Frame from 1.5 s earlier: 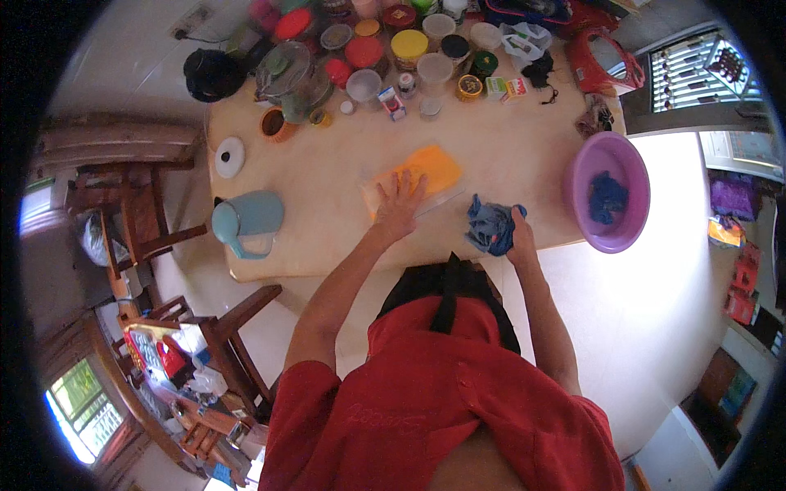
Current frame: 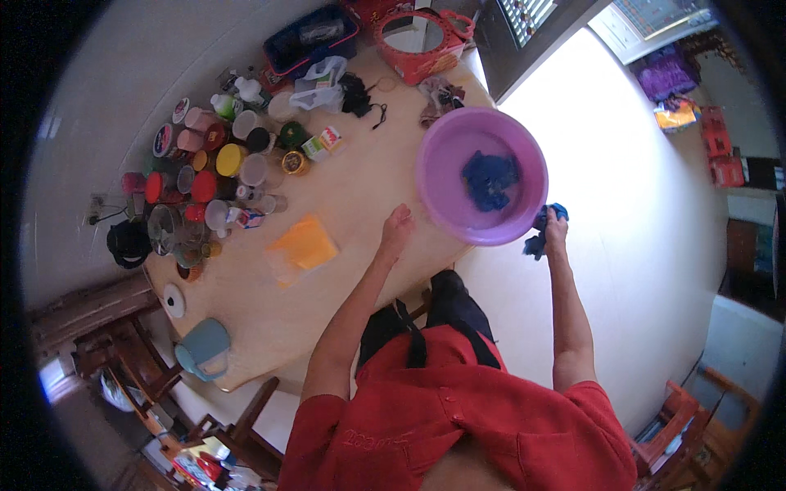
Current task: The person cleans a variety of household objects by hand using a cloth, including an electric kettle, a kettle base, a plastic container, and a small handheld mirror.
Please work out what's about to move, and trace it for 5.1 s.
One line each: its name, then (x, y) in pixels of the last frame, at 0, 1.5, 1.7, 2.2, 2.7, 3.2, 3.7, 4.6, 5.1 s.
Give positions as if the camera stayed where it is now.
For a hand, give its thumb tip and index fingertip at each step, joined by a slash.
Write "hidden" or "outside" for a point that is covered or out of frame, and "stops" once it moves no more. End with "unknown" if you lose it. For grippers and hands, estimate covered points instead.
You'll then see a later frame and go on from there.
blue cleaning cloth: (542, 230) (490, 225) (496, 206) (556, 148) (559, 143) (540, 120) (530, 115) (515, 120) (519, 119)
purple plastic basin: (481, 176) (413, 233) (397, 244) (413, 236) stops
keys on a black cord: (450, 98) (450, 98) (450, 98) (450, 98) (450, 98) (450, 98) (452, 98) (509, 106) (501, 147)
left hand: (404, 220)/(399, 209) (339, 252)/(342, 250) (341, 255)/(332, 257) (476, 156)/(467, 156) (452, 134)/(448, 136) (444, 118)/(438, 120) (446, 124)/(449, 125) (505, 147)/(508, 149) (486, 143)/(483, 150)
right hand: (540, 207)/(536, 210) (481, 214)/(478, 211) (498, 193)/(493, 194) (553, 140)/(548, 141) (557, 138)/(552, 140) (540, 114)/(536, 118) (530, 111)/(525, 115) (513, 117)/(508, 118) (514, 117)/(511, 120)

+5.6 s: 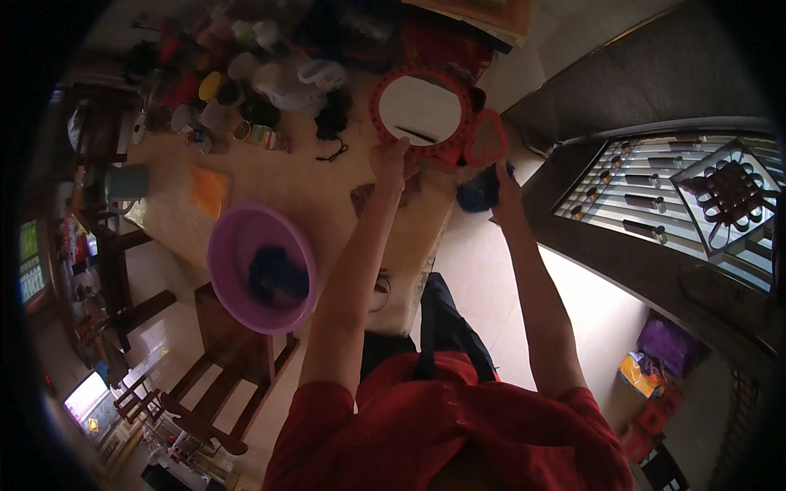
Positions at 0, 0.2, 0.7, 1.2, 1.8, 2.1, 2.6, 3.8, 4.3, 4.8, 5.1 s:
blue cleaning cloth: (480, 191) (489, 167) (460, 249) (462, 306) (419, 273) (461, 254) (476, 239) (494, 266) (424, 287) (451, 275) (445, 242)
round red-framed hand mirror: (420, 110) (422, 110) (409, 149) (423, 266) (460, 292) (461, 281) (439, 261) (460, 248) (494, 299) (464, 304) (499, 320)
left hand: (406, 139)/(407, 146) (402, 142)/(398, 142) (399, 177)/(387, 157) (403, 281)/(403, 259) (420, 313)/(427, 296) (432, 302)/(430, 269) (419, 294)/(420, 262) (481, 282)/(466, 240) (455, 335)/(467, 294) (435, 342)/(442, 284) (453, 355)/(471, 300)
right hand: (501, 164)/(492, 166) (501, 145)/(493, 144) (479, 228)/(479, 220) (449, 326)/(457, 293) (425, 265)/(409, 249) (464, 261)/(458, 243) (486, 254)/(484, 234) (502, 264)/(526, 225) (445, 301)/(441, 278) (460, 293)/(461, 267) (457, 244)/(456, 216)

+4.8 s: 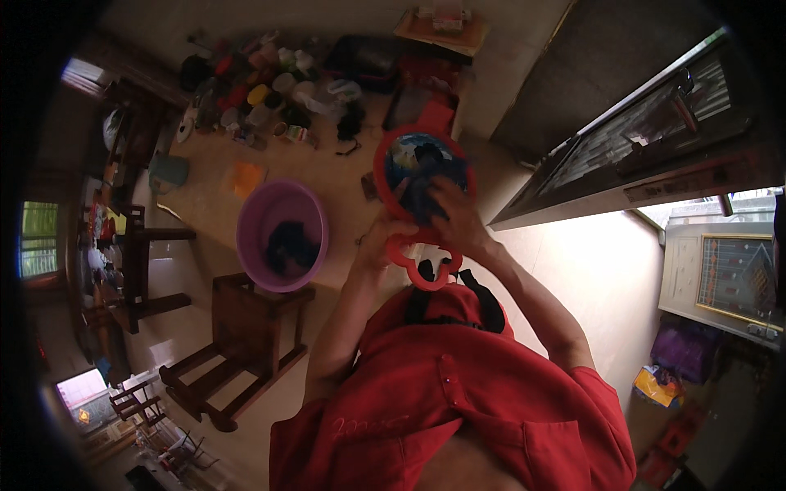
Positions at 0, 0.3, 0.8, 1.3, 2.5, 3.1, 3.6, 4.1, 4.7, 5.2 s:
blue cleaning cloth: (426, 193) (417, 162) (421, 200) (454, 147) (430, 198) (416, 206) (411, 209) (436, 191) (457, 176) (466, 191)
round red-framed hand mirror: (424, 176) (448, 183) (418, 172) (439, 180) (426, 182) (396, 191) (364, 181) (343, 182) stops
left hand: (411, 229)/(416, 189) (425, 236)/(439, 199) (405, 221)/(411, 180) (417, 238)/(426, 198) (429, 225)/(431, 191) (423, 223)/(406, 193) (390, 204)/(371, 185) (367, 196)/(351, 184) (383, 180)/(364, 172) (415, 154)/(416, 155)
right hand: (435, 211)/(432, 184) (427, 167)/(422, 141) (435, 212)/(434, 190) (459, 150)/(467, 133) (422, 193)/(429, 178) (403, 203)/(416, 190) (402, 203)/(409, 194) (429, 184)/(435, 179) (451, 166)/(458, 166) (462, 182)/(468, 182)

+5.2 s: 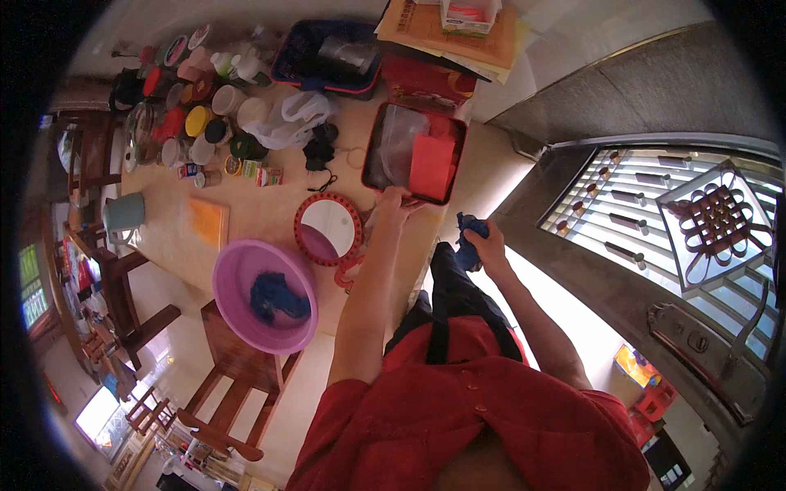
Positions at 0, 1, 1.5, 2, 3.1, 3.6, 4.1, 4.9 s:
blue cleaning cloth: (469, 241) (427, 279) (477, 317) (465, 352) (483, 305) (438, 344) (464, 289) (484, 302)
open red square tin: (414, 152) (403, 349) (424, 376) (498, 408) (434, 357) (395, 315) (407, 328) (453, 373)
left hand: (406, 186)/(408, 185) (356, 348)/(351, 314) (368, 352)/(360, 319) (429, 364)/(429, 331) (377, 364)/(369, 332) (361, 328)/(373, 309) (373, 336)/(380, 312) (375, 373)/(370, 333)
right hand: (465, 231)/(472, 227) (430, 286)/(427, 257) (482, 334)/(484, 310) (442, 368)/(415, 339) (488, 310)/(481, 288) (426, 372)/(431, 369) (471, 289)/(488, 258) (453, 320)/(427, 322)

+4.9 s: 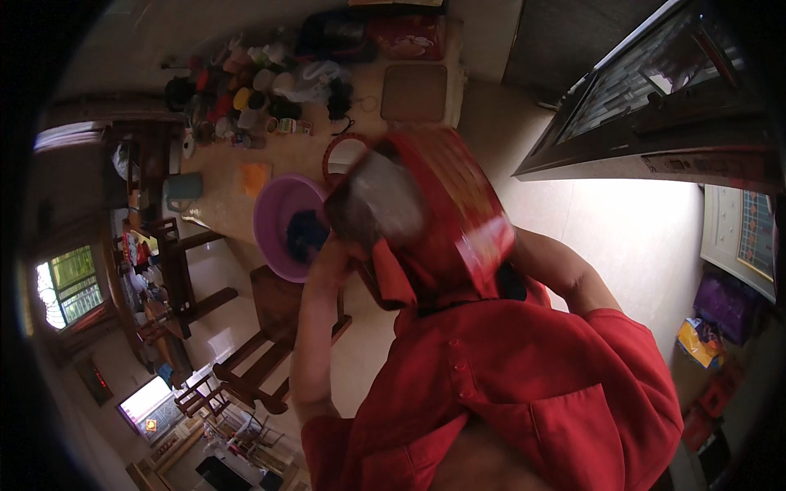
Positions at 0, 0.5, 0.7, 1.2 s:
blue cleaning cloth: (441, 142) (446, 136) (422, 149) (460, 155)
open red square tin: (418, 215) (406, 240) (429, 238) (423, 243)
left hand: (361, 246)/(360, 212) (351, 237)/(350, 197) (362, 228)/(369, 184) (366, 241)/(370, 211)
right hand: (427, 179)/(405, 187) (439, 145)/(416, 135) (423, 148)/(399, 137) (453, 160)/(438, 154)

